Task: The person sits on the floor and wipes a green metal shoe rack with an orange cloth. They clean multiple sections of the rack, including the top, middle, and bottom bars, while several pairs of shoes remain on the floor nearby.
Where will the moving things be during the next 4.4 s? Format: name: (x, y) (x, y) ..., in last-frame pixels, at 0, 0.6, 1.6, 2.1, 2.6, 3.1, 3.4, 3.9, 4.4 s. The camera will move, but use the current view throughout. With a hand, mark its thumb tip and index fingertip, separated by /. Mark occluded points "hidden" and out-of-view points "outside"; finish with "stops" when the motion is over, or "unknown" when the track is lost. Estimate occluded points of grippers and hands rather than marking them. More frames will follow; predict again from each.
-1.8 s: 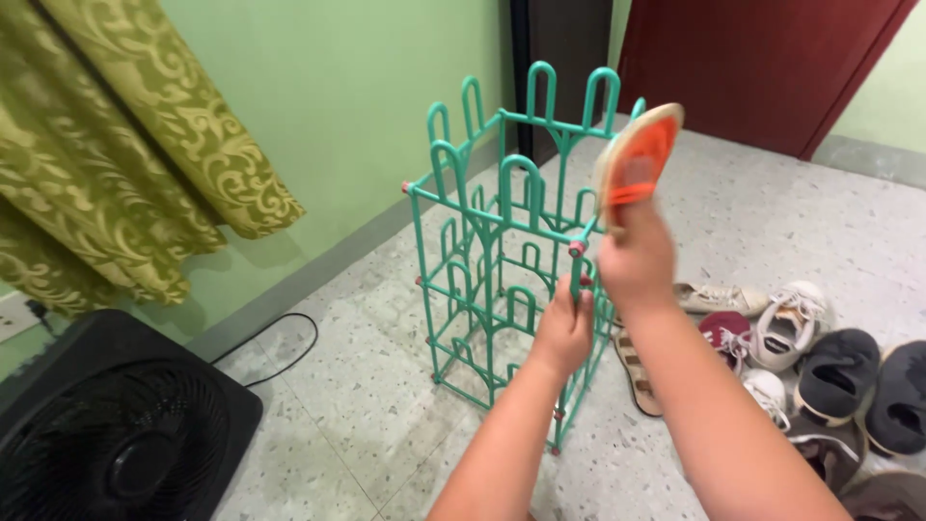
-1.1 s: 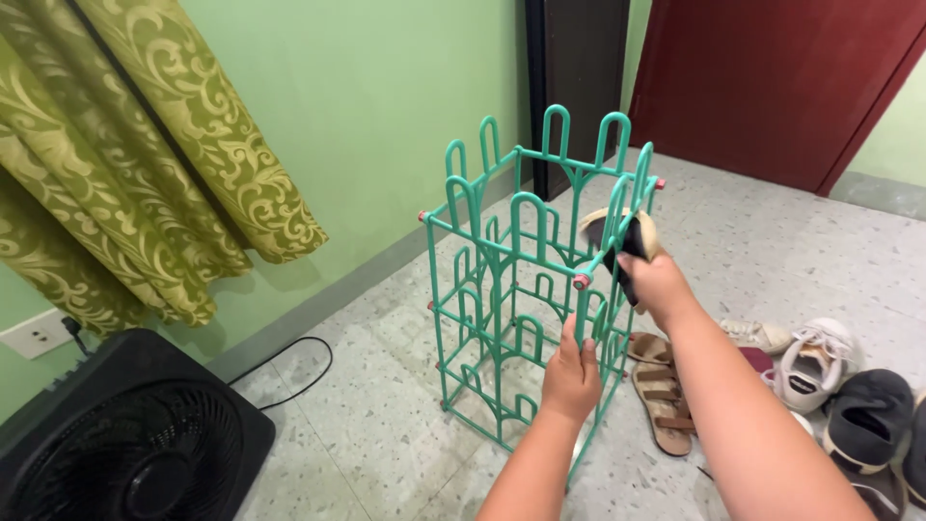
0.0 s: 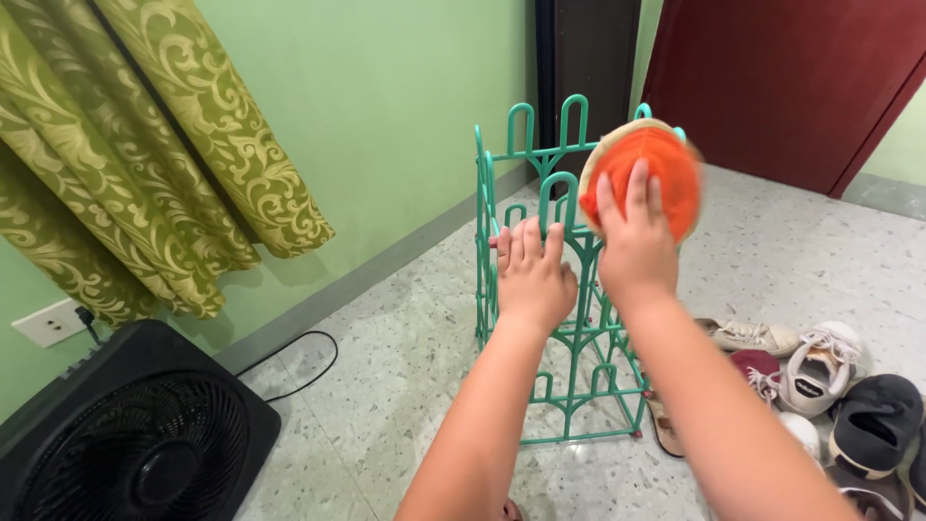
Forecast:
round orange and black cloth: (641, 179) (632, 186) (624, 197) (612, 235) (622, 273) (662, 201) (645, 253) (578, 281) (579, 386)
left hand: (563, 267)/(555, 224) (551, 282)/(553, 224) (552, 296)/(552, 233) (546, 281)/(547, 229) (533, 275)/(536, 231) (535, 276)/(537, 229) (534, 285)/(538, 233) (504, 333)/(484, 310) (498, 331)/(493, 319)
right hand: (616, 226)/(608, 174) (615, 249)/(608, 190) (612, 240)/(602, 192) (620, 284)/(607, 227) (601, 307)/(582, 269) (661, 248)/(666, 201) (643, 306)/(633, 264) (573, 329)/(561, 283) (576, 414)/(565, 375)

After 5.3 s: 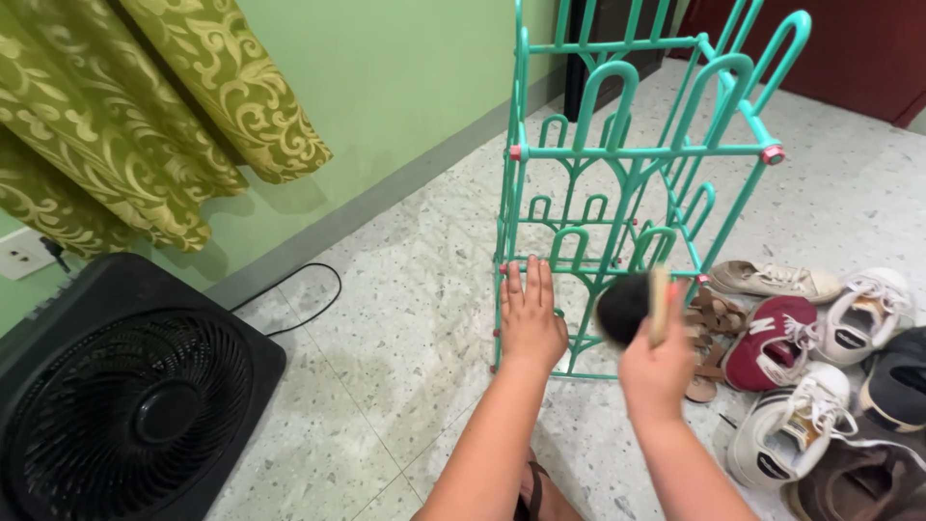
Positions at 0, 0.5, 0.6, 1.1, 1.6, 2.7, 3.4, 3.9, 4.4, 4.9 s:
green shoe rack: (622, 191) (623, 194) (623, 195) (621, 196) (618, 198) (617, 210) (615, 216) (612, 220) (607, 220) (609, 228)
round orange and black cloth: (637, 308) (624, 271) (619, 291) (616, 268) (617, 314) (591, 357) (624, 321) (602, 348) (605, 367) (608, 363)
left hand: (550, 316)/(541, 262) (556, 322)/(543, 264) (557, 323)/(545, 265) (556, 322)/(542, 263) (553, 321)/(539, 264) (541, 380)/(531, 332) (559, 354)/(560, 305) (557, 351)/(561, 304) (560, 362)/(556, 308) (534, 403)/(530, 360)
right hand: (645, 326)/(664, 282) (632, 303)/(621, 265) (628, 321)/(614, 285) (613, 311)/(596, 272) (618, 355)/(608, 309) (582, 378)/(567, 344) (622, 363)/(609, 322) (596, 391)/(592, 351) (598, 391)/(585, 362) (605, 391)/(604, 359)

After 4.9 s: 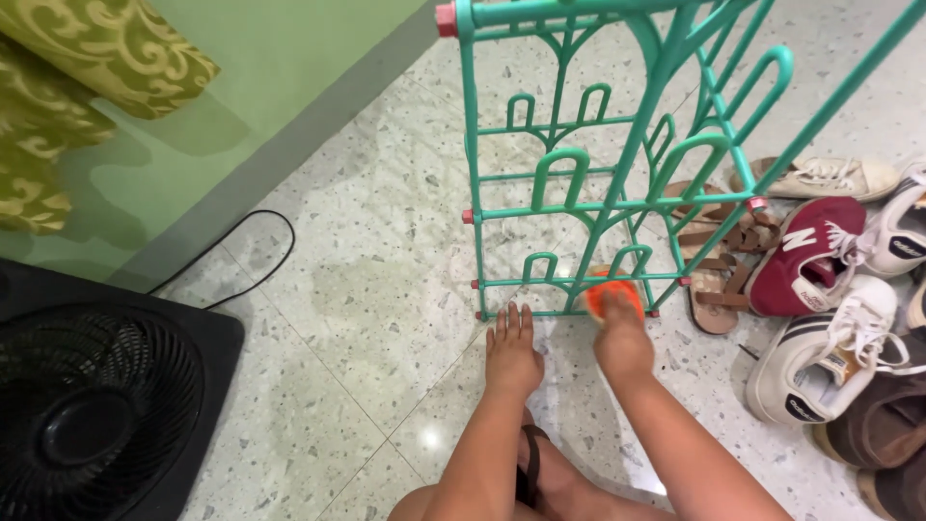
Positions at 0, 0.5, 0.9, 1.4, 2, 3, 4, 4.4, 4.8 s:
green shoe rack: (616, 136) (618, 152) (621, 159) (622, 158) (621, 156) (617, 113) (617, 151) (622, 149) (608, 131)
round orange and black cloth: (613, 300) (618, 320) (516, 323) (614, 328) (614, 347) (697, 308) (826, 221) (842, 223) (764, 194)
left hand: (532, 352)/(524, 304) (527, 359)/(513, 321) (520, 359)/(515, 331) (530, 356)/(523, 326) (581, 352)/(581, 299) (667, 325)/(678, 278) (664, 300)/(654, 339) (675, 328)/(611, 295) (665, 296)/(599, 248)
right hand: (611, 332)/(609, 296) (610, 348)/(598, 314) (534, 345)/(521, 313) (622, 341)/(623, 322) (618, 349)/(611, 332) (700, 311)/(704, 278) (798, 281)/(842, 215) (837, 247)/(896, 191) (778, 181)/(764, 99)

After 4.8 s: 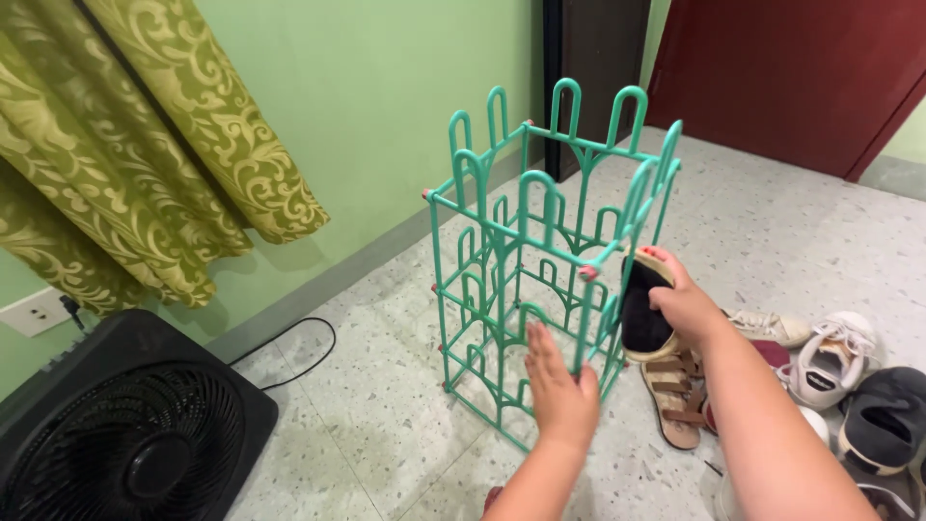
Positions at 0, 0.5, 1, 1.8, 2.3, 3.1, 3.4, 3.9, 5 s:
green shoe rack: (547, 263) (574, 263) (574, 257) (576, 254) (575, 249) (572, 251) (574, 253) (574, 247) (591, 258)
round orange and black cloth: (648, 305) (617, 328) (616, 225) (622, 301) (565, 294) (704, 166) (638, 257) (584, 369) (549, 389)
left hand: (586, 364)/(539, 326) (507, 334)/(488, 286) (502, 328)/(489, 282) (552, 339)/(554, 290) (518, 358)/(502, 315) (519, 371)/(511, 313) (520, 375)/(512, 317) (519, 366)/(514, 312) (525, 420)/(515, 379)
right hand: (652, 297)/(639, 251) (627, 319)/(617, 275) (578, 273)/(565, 224) (598, 340)/(587, 293) (560, 344)/(543, 296) (653, 231)/(673, 171) (605, 289)/(597, 240) (579, 406)/(567, 362) (545, 405)/(535, 368)

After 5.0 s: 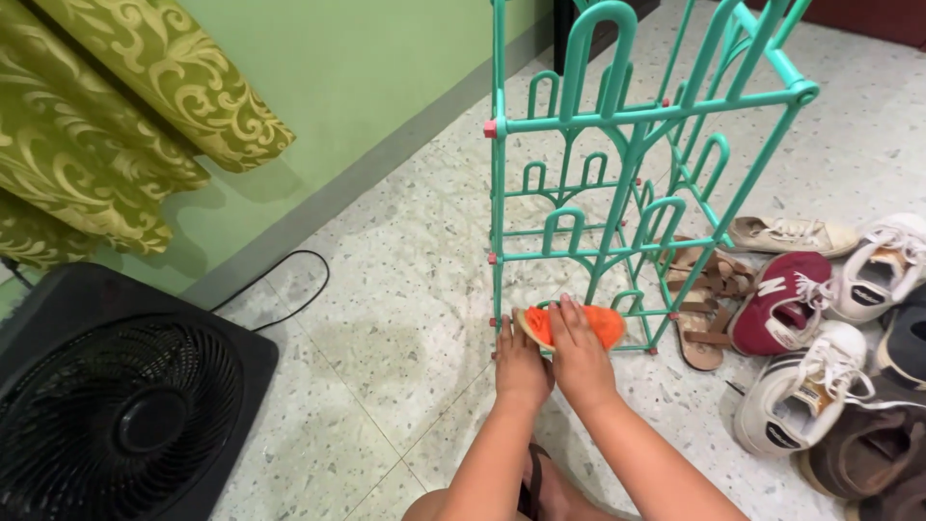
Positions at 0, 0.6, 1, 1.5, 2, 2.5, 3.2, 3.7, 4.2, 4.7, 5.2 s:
green shoe rack: (619, 171) (619, 169) (615, 166) (619, 169) (613, 169) (611, 174) (602, 191) (606, 189) (583, 172) (576, 186) (582, 220)
round orange and black cloth: (572, 327) (551, 310) (549, 313) (559, 314) (638, 299) (605, 362) (581, 374) (634, 371) (636, 355) (720, 420) outside
left hand: (542, 359)/(529, 315) (528, 356)/(519, 316) (521, 358)/(520, 318) (523, 361)/(520, 314) (524, 363)/(522, 312) (522, 365)/(523, 313) (524, 360)/(520, 312) (520, 360)/(518, 309) (513, 357)/(511, 305) (593, 427)/(574, 366) outside/(795, 510)
right hand: (566, 344)/(556, 306) (558, 306)/(577, 304) (556, 317)/(573, 318) (560, 324)/(573, 318) (642, 328)/(650, 296) (612, 383)/(611, 357) (568, 389)/(551, 363) (617, 370)/(610, 356) (660, 334)/(675, 288) (728, 402)/(732, 388) outside

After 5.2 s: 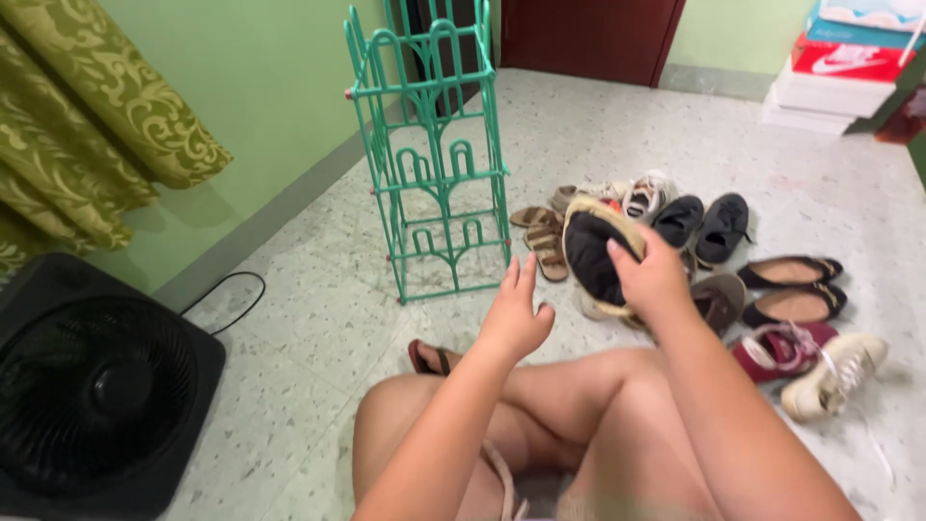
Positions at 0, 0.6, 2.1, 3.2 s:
round orange and black cloth: (602, 256) (638, 275) (640, 298) (636, 305)
left hand: (547, 307)/(530, 253) (590, 324)/(578, 271) (581, 327)/(564, 276) (609, 322)/(597, 288)
right hand: (611, 244)/(620, 225) (642, 262)/(648, 248) (644, 275)/(651, 268) (635, 287)/(639, 284)

